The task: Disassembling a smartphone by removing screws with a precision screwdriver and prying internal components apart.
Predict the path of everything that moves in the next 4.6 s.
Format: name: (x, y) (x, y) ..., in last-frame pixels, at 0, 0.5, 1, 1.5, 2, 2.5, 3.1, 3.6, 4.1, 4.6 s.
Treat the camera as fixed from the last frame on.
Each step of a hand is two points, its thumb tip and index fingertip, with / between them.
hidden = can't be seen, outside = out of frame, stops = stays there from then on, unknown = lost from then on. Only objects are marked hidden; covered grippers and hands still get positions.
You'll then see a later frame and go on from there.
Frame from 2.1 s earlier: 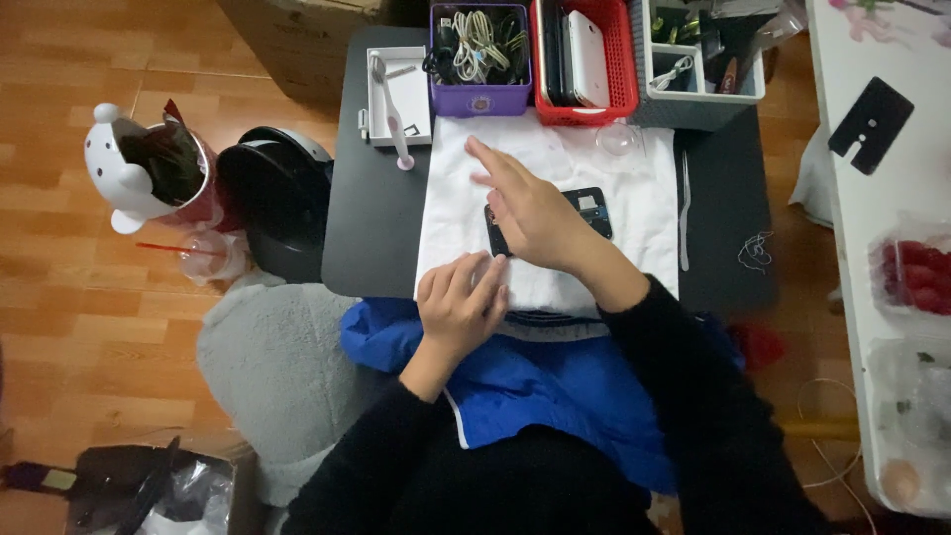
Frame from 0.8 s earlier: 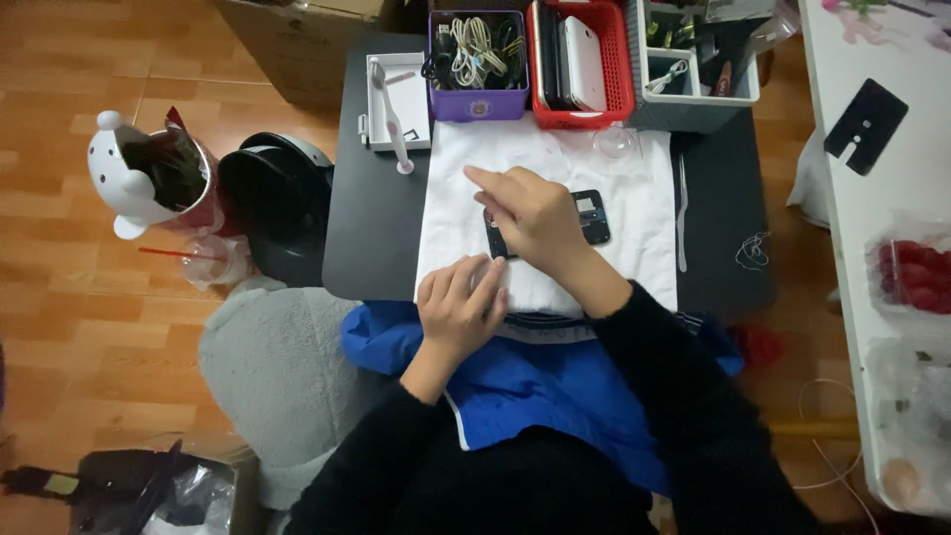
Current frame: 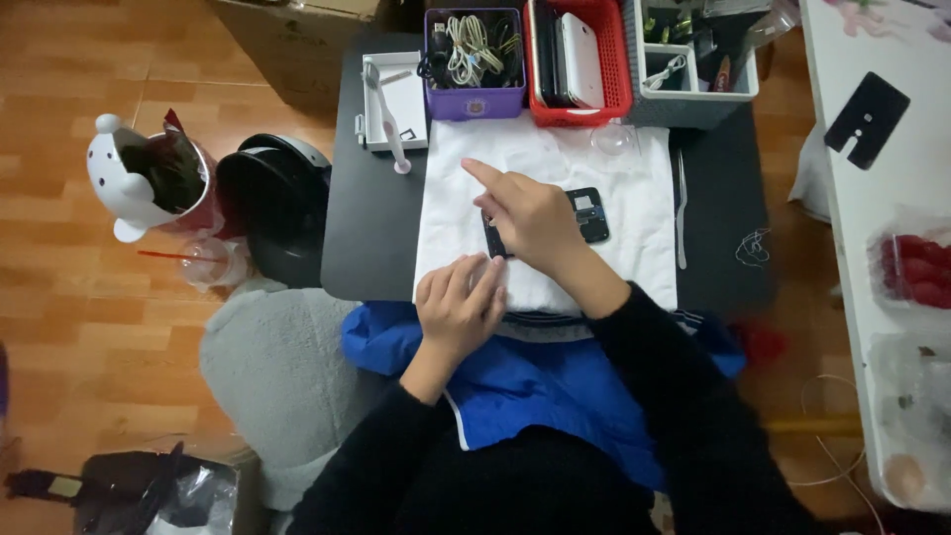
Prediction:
red precision screwdriver: hidden hidden (521, 221) (734, 142) (742, 127) (735, 126) stops
left hand: (503, 288)/(500, 259) (504, 289)/(502, 262) (505, 291)/(503, 263) (507, 288)/(505, 261) (506, 288)/(505, 262) (498, 293)/(500, 261) (388, 91)/(391, 92) (406, 148)/(401, 144) (275, 100)/(266, 97) (575, 248)/(574, 224)
right hand: (480, 195)/(467, 161) (475, 198)/(467, 161) (520, 201)/(533, 217) (703, 143)/(715, 118) (712, 140)/(727, 132) (700, 150)/(746, 118) (719, 133)/(778, 103) (750, 135)/(822, 106) (631, 185)/(625, 176) (607, 229)/(604, 234)

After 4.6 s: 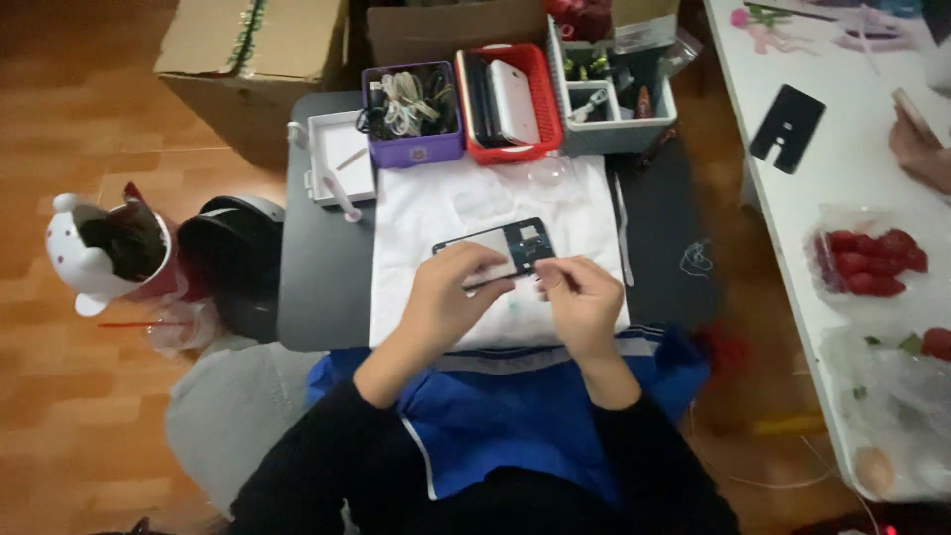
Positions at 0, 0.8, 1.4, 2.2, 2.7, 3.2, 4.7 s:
dark teal phone back cover: (788, 128) (788, 128) (788, 128) (739, 223) (687, 318) (656, 344) (518, 318)
thin white stringy adhesive strip: (695, 260) (695, 260) (702, 298) (649, 318) (594, 414) (522, 372) (500, 304)
left hand: (512, 282)/(506, 259) (487, 289)/(470, 239) (488, 290)/(470, 239) (598, 322)/(643, 343) (581, 348)/(595, 365) (482, 374)/(498, 384) (517, 314)/(502, 290)
right hand: (541, 261)/(539, 265) (728, 195)/(735, 193) (716, 271)/(719, 265) (590, 391)/(576, 377) (642, 403)/(645, 398) (618, 363)/(640, 346) (580, 296)/(556, 291)

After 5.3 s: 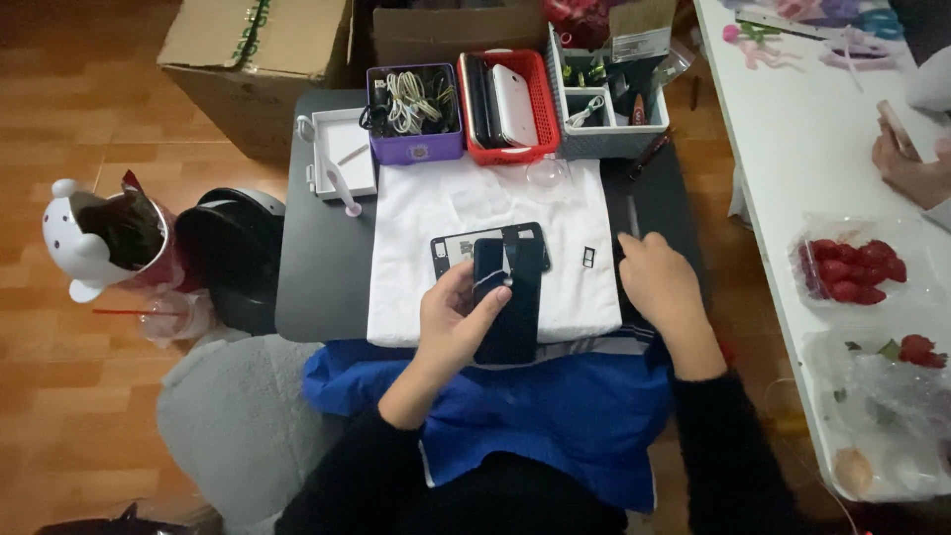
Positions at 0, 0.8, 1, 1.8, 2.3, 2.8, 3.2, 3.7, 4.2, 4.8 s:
dark teal phone back cover: (507, 300) (492, 283) (492, 285) (496, 287) (495, 288) (495, 288) (494, 291) (486, 305) (474, 309) (482, 310)
metal tweezers: (633, 220) (589, 274) (585, 274) (577, 275) (576, 272) (574, 272) (573, 274) (567, 282) (561, 291) (579, 326)
thin white stringy adhesive strip: (492, 278) (476, 259) (479, 260) (485, 272) (485, 275) (495, 271) (494, 270) (486, 284) (472, 307) (488, 323)
left hand: (509, 286)/(497, 262) (495, 269)/(479, 237) (496, 270)/(480, 239) (500, 277)/(488, 246) (500, 277)/(489, 248) (488, 269)/(487, 257) (480, 265)/(485, 268) (474, 268)/(484, 272) (467, 260)/(473, 265) (477, 266)/(484, 273)
right hand: (633, 259)/(623, 241) (592, 258)/(538, 251) (582, 259)/(534, 263) (571, 261)/(527, 266) (569, 261)/(525, 269) (565, 261)/(522, 267) (560, 261)/(520, 270) (544, 272)/(510, 287) (535, 291)/(508, 309) (561, 321)/(527, 335)

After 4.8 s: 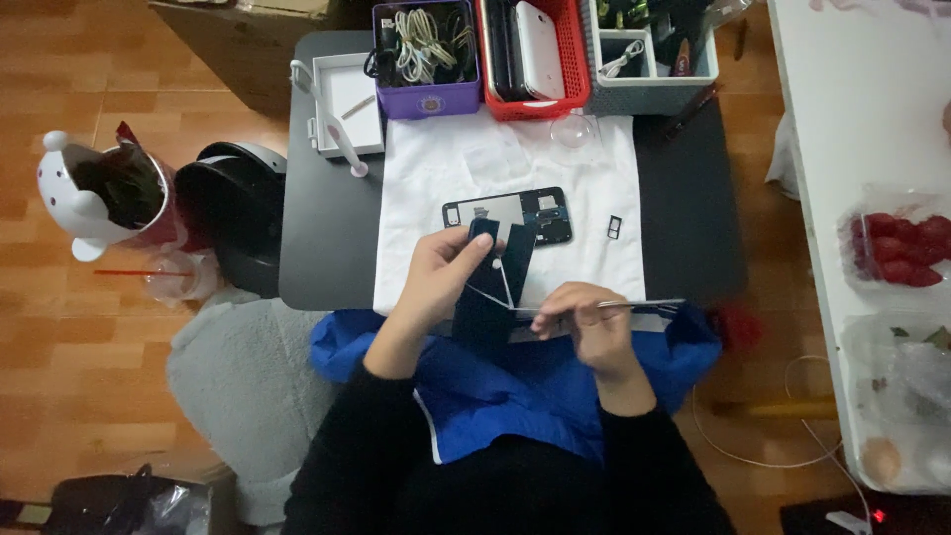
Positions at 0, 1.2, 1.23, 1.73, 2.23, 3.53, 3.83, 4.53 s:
dark teal phone back cover: (495, 284) (456, 238) (460, 242) (493, 269) (497, 276) (389, 206) (382, 203) (412, 221)
metal tweezers: (602, 306) (603, 363) (611, 358) (612, 301) (610, 287) hidden hidden hidden
thin white stringy adhesive strip: (501, 299) (444, 277) (449, 279) (481, 294) (487, 297) (454, 217) hidden hidden
left hand: (490, 235)/(498, 242) (422, 190)/(435, 214) (425, 193)/(437, 217) (461, 234)/(470, 265) (474, 248)/(483, 272) (345, 182)/(357, 209) (341, 182)/(358, 194) (376, 200)/(381, 234)
right hand: (582, 300)/(543, 312) (571, 369)/(518, 363) (579, 362)/(524, 355) (599, 286)/(538, 272) (602, 271)/(541, 267) (881, 368)/(879, 370) unknown

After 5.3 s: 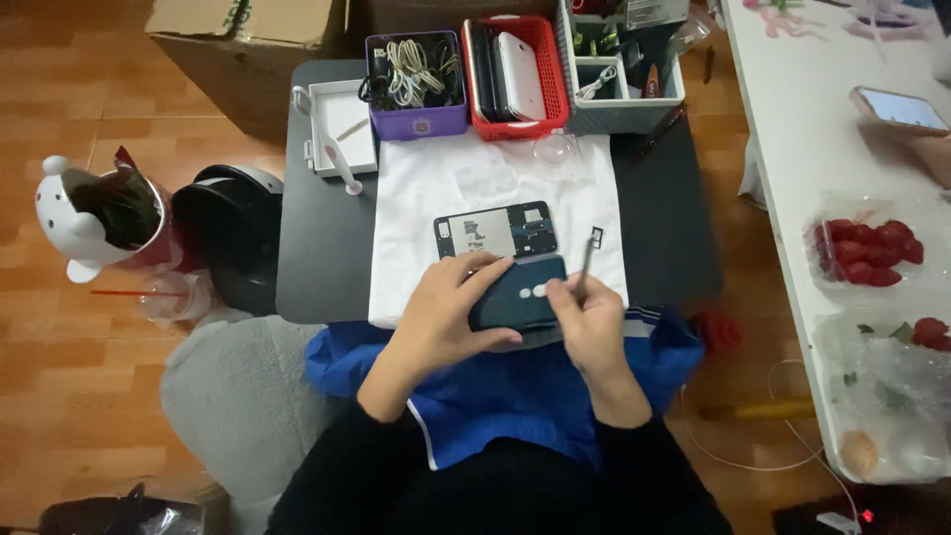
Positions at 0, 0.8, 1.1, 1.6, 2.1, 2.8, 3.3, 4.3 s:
small black SIM tray: (596, 238) (596, 238) (596, 238) (603, 240) (611, 242) (541, 233) hidden hidden
dark teal phone back cover: (510, 294) (507, 230) (508, 231) (503, 231) (509, 237) (510, 256) stops
metal tweezers: (585, 267) (616, 226) (609, 227) (596, 235) (640, 235) (559, 236) (647, 239) (517, 243)
black smartphone body: (495, 233) (495, 233) (495, 233) (503, 234) (506, 234) (507, 250) stops
left hand: (518, 330)/(513, 254) (510, 268)/(500, 210) (506, 265)/(497, 211) (501, 260)/(493, 211) (496, 260)/(506, 214) (489, 255)/(506, 251) stops
right hand: (544, 280)/(551, 305) (605, 230)/(612, 221) (599, 232)/(605, 221) (589, 240)/(596, 226) (616, 224)/(614, 226) (552, 222)/(542, 219) (606, 223)/(595, 231) (553, 226)/(531, 233)

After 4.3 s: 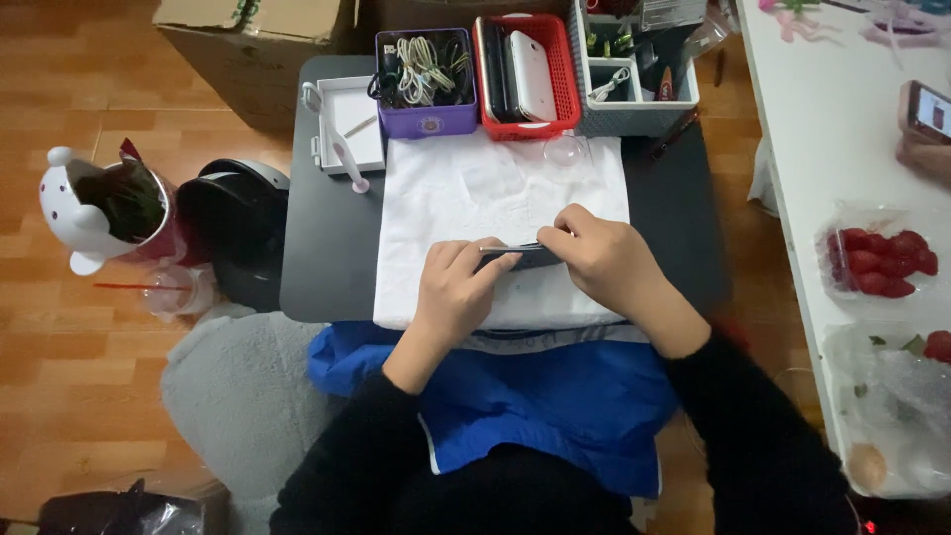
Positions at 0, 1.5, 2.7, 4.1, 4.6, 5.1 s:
metal tweezers: (528, 247) (503, 261) (559, 229) (519, 253) (518, 251) (528, 263)
right hand: (564, 230)/(542, 236) (547, 232)/(522, 240) (561, 229)/(543, 225) (546, 231)/(546, 243) (553, 225)/(550, 243) (554, 244)/(536, 232)

